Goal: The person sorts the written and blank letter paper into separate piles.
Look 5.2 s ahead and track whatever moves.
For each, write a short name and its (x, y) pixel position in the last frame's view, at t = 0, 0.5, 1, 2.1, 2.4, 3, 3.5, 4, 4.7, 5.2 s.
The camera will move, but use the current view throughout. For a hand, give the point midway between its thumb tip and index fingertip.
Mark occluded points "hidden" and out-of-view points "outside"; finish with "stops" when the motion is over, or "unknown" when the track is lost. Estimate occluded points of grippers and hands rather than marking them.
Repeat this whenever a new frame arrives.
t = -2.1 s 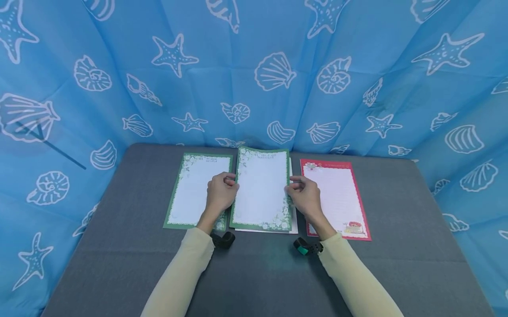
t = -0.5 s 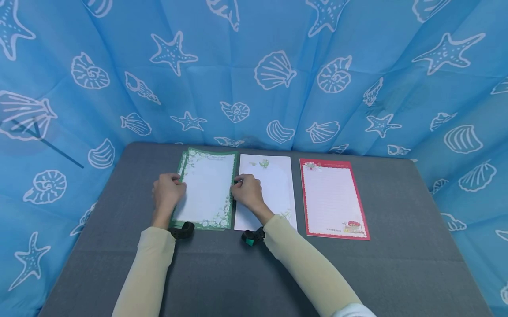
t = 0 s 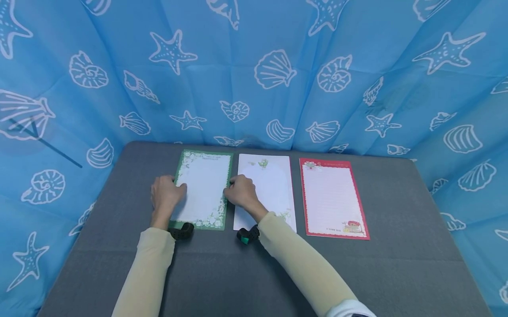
white floral letter paper: (265, 192) (265, 192) (265, 192) (265, 192) (265, 192) (264, 193) (266, 192) (268, 191) (291, 192) (312, 194)
left hand: (183, 180) (183, 183) (192, 178) (254, 183) (256, 184) (247, 184) (248, 182) (248, 178) (269, 180) (290, 184)
right hand: (234, 191) (233, 192) (240, 182) (280, 185) (288, 185) (294, 188) (295, 186) (298, 182) (324, 184) (344, 187)

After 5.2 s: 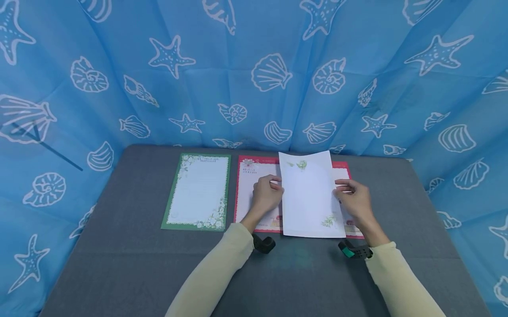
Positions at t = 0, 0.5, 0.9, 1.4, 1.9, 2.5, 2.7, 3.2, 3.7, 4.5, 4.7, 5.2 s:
white floral letter paper: (310, 194) (322, 196) (327, 196) stops
left hand: (287, 184) (299, 188) (304, 191) (308, 191) (311, 193) (306, 191) (299, 190) (276, 187) (258, 186) (247, 183) stops
right hand: (341, 186) (353, 188) (360, 188) (361, 192) (361, 194) (357, 191) (350, 190) (325, 190) (296, 189) (291, 188) stops

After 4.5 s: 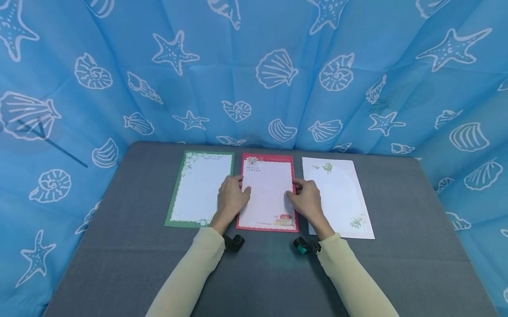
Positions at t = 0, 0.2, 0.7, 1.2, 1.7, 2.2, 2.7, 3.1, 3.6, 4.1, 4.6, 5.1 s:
red-bordered letter paper: (268, 192) (267, 192) (267, 191) (265, 189) (249, 187) (226, 186) (213, 187) (207, 188) (204, 189) stops
left hand: (251, 182) (250, 183) (250, 181) (246, 177) (231, 175) (208, 176) (194, 178) (189, 179) (184, 180) (184, 181) (195, 177) (226, 182)
right hand: (296, 186) (296, 187) (297, 185) (296, 181) (280, 179) (258, 177) (244, 180) (240, 181) (235, 183) (234, 181) (243, 180) (263, 182)

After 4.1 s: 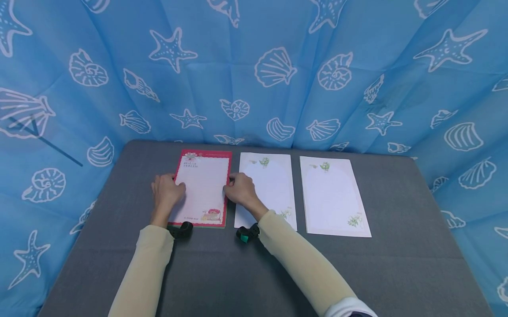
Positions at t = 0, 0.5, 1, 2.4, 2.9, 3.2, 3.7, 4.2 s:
left hand: (181, 180) (193, 176) (224, 181) (254, 183) (250, 182) (249, 181) stops
right hand: (232, 180) (241, 179) (261, 181) (295, 184) (295, 183) (295, 183) (297, 183) (299, 180)

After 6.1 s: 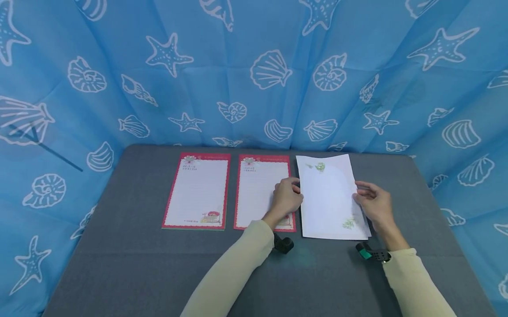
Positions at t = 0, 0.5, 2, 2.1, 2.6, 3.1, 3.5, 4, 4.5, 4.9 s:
left hand: (305, 187) (309, 192) (297, 186) (293, 185) (274, 182) (260, 179) (251, 180) (248, 180) (245, 181) (243, 177)
right hand: (361, 189) (364, 190) (347, 186) (341, 185) (309, 184) (289, 183) (284, 183) (289, 184) (293, 182) (294, 177)

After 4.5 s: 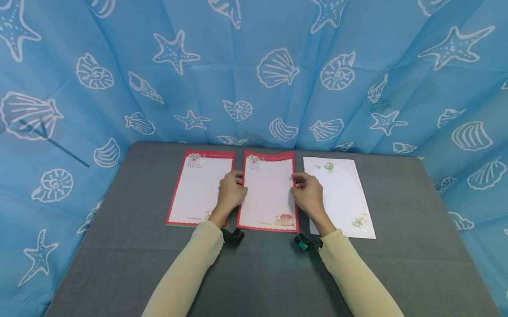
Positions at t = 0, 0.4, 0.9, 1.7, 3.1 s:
red-bordered letter paper: (268, 191) (268, 187) (249, 183) (211, 186) (204, 189)
left hand: (250, 180) (247, 176) (229, 173) (191, 175) (183, 179)
right hand: (298, 182) (299, 176) (281, 175) (243, 177) (238, 181)

